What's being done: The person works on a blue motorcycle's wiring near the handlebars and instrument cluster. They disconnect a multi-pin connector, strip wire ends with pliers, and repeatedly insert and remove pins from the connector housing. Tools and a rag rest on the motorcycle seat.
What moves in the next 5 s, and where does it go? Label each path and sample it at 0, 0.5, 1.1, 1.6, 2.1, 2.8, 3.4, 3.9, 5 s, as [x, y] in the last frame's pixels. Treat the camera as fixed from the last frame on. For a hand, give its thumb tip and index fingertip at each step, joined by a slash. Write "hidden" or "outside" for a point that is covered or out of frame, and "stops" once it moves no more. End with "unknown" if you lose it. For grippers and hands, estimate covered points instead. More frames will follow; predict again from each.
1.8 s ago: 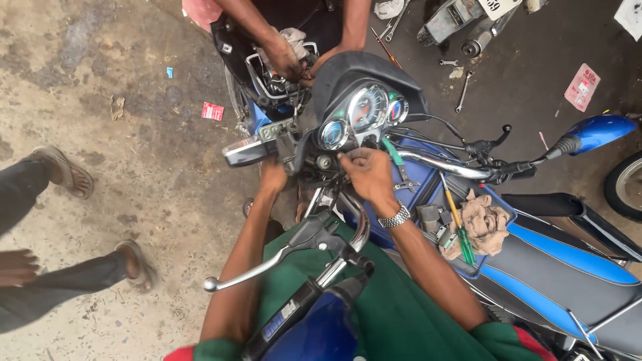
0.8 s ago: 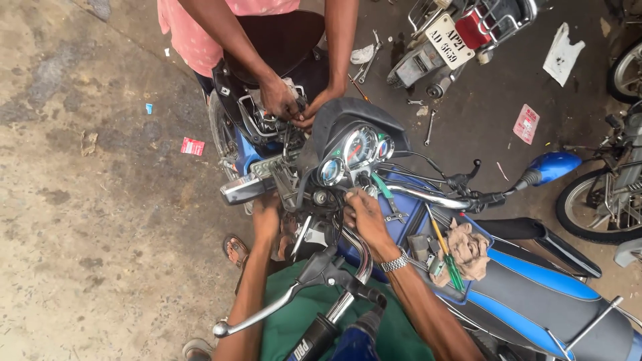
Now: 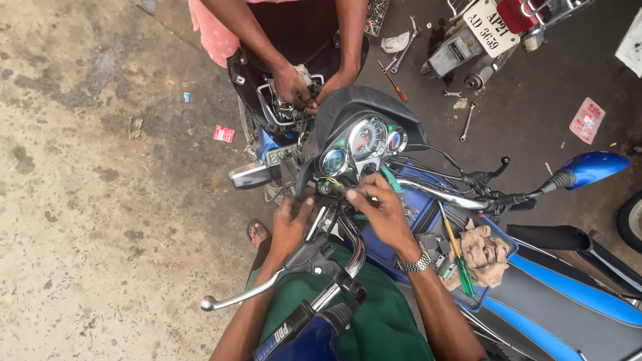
black wiring harness with white connectors: [341, 189] [338, 200] [333, 179] [345, 173] [365, 168] [357, 170] [355, 172] [361, 175] [362, 171]
left hand: [309, 202]/[309, 199] [308, 195]/[324, 191] [336, 213]/[334, 200] [339, 206]/[329, 206] [327, 226]/[326, 184] [327, 208]/[325, 168] [334, 197]/[330, 163] [328, 188]/[328, 162] [334, 188]/[324, 161]
right hand: [350, 196]/[354, 205] [364, 201]/[348, 203] [352, 191]/[345, 179] [346, 187]/[342, 186] [362, 197]/[352, 184] [354, 196]/[348, 186] [357, 193]/[352, 189] [355, 193]/[352, 180] [356, 193]/[346, 170]

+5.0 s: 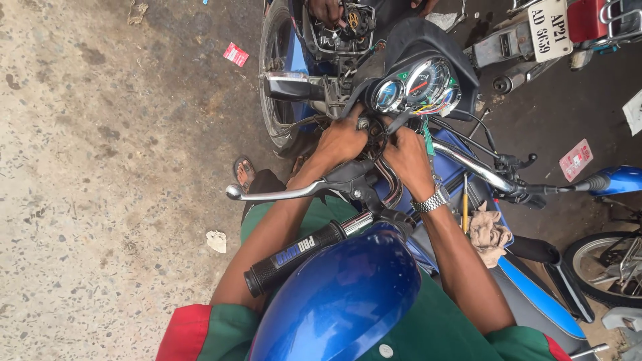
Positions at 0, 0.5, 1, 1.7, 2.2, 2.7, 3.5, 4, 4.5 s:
black wiring harness with white connectors: [397, 122] [395, 119] [389, 123] [392, 129] [391, 129] [408, 127] [405, 120] [410, 137] [381, 137]
left hand: [361, 133]/[357, 103] [364, 132]/[357, 98] [350, 143]/[355, 109] [360, 145]/[385, 120] [326, 149]/[322, 127] [355, 134]/[353, 126] [304, 113]/[314, 111] [282, 82]/[292, 80] [318, 144]/[324, 136]
right hand: [387, 143]/[383, 117] [379, 135]/[374, 121] [378, 140]/[380, 129] [377, 147]/[379, 127] [378, 137]/[370, 133] [393, 137]/[383, 121] [402, 122]/[395, 126] [397, 139]/[389, 139] [373, 141]/[367, 136]

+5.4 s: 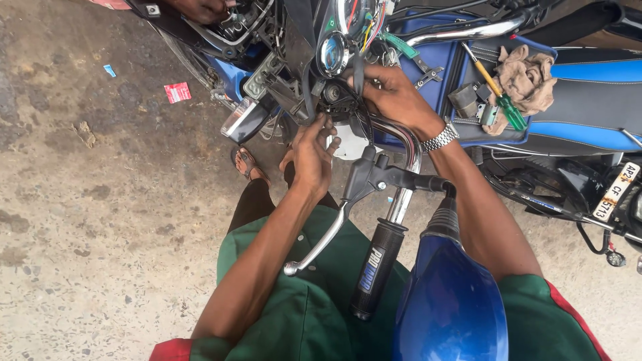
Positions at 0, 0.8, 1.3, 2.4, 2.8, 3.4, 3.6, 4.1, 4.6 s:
black wiring harness with white connectors: [358, 75] [376, 70] [377, 89] [201, 256] [201, 286] [199, 278] [223, 270] [264, 294] [319, 324]
left hand: [321, 117]/[322, 119] [334, 107]/[335, 96] [344, 140]/[341, 127] [142, 219]/[171, 223] [171, 286]/[216, 245] [171, 254]/[214, 253] [207, 281]/[231, 255] [276, 301]/[278, 276] [312, 322]/[327, 304]
right hand: [351, 87]/[345, 80] [372, 78]/[367, 67] [392, 101]/[374, 91] [235, 270]/[228, 261] [239, 307]/[231, 297] [216, 307]/[220, 285] [251, 282]/[257, 277] [279, 336]/[288, 306] [338, 346]/[339, 326]

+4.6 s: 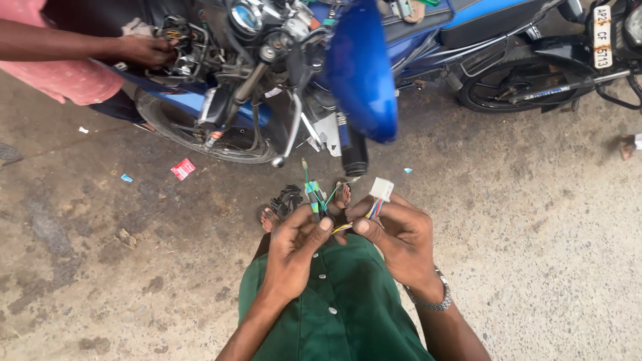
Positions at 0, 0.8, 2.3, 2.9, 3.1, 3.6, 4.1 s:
black wiring harness with white connectors: [336, 221] [497, 152] outside outside outside outside outside
left hand: [330, 223]/[340, 209] [484, 147]/[487, 139] outside outside outside outside outside
right hand: [357, 225]/[352, 211] [518, 160]/[515, 145] outside outside outside outside outside

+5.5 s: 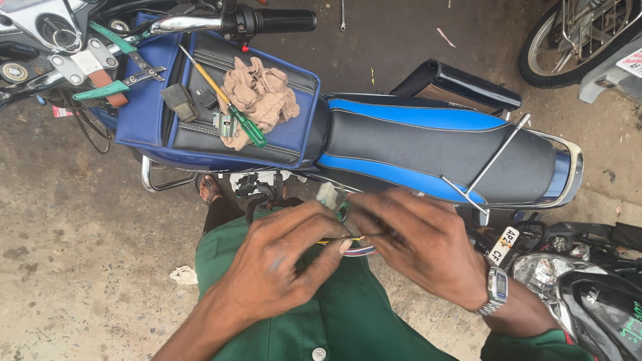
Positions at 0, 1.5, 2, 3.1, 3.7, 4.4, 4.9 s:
black wiring harness with white connectors: [348, 233] [351, 235] [348, 233] [354, 236] [353, 234] [339, 191] [331, 183]
left hand: [346, 247]/[338, 236] [337, 230]/[333, 233] [342, 235]/[329, 237] [344, 236]/[341, 221] [347, 222]/[344, 214] [324, 198]/[323, 194] [313, 212]/[314, 208]
right hand: [360, 233]/[354, 198] [375, 247]/[366, 217] [356, 242]/[360, 222] [371, 242]/[357, 224] [364, 245]/[357, 212] [368, 223]/[380, 206] [340, 199]/[344, 184]

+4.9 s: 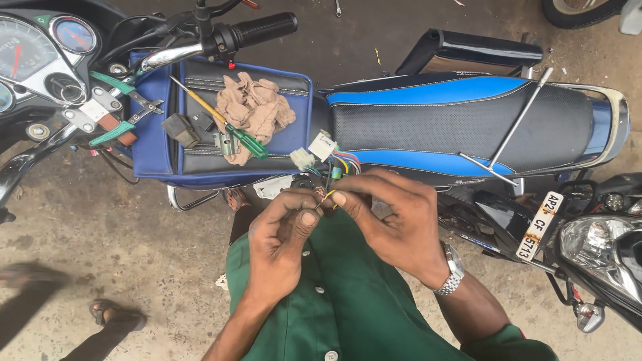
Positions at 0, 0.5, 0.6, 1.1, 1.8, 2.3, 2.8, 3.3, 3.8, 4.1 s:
black wiring harness with white connectors: [328, 186] [312, 197] [309, 198] [300, 197] [338, 198] [327, 211] [314, 234] [309, 250] [265, 261] [241, 265]
left hand: [315, 216]/[317, 212] [305, 194]/[307, 185] [288, 175]/[305, 174] [267, 159]/[280, 165] [333, 225]/[333, 214] [328, 225]/[327, 221] [310, 239]/[316, 239] [310, 257]/[312, 253] [273, 265]/[278, 263] [239, 277]/[246, 273]
right hand: [338, 200]/[339, 185] [327, 222]/[324, 210] [327, 228]/[320, 215] [327, 251]/[325, 250] [348, 222]/[352, 208] [347, 234]/[335, 210] [411, 156]/[414, 137] [294, 150]/[286, 134] [277, 265]/[260, 251] [165, 130]/[156, 114]

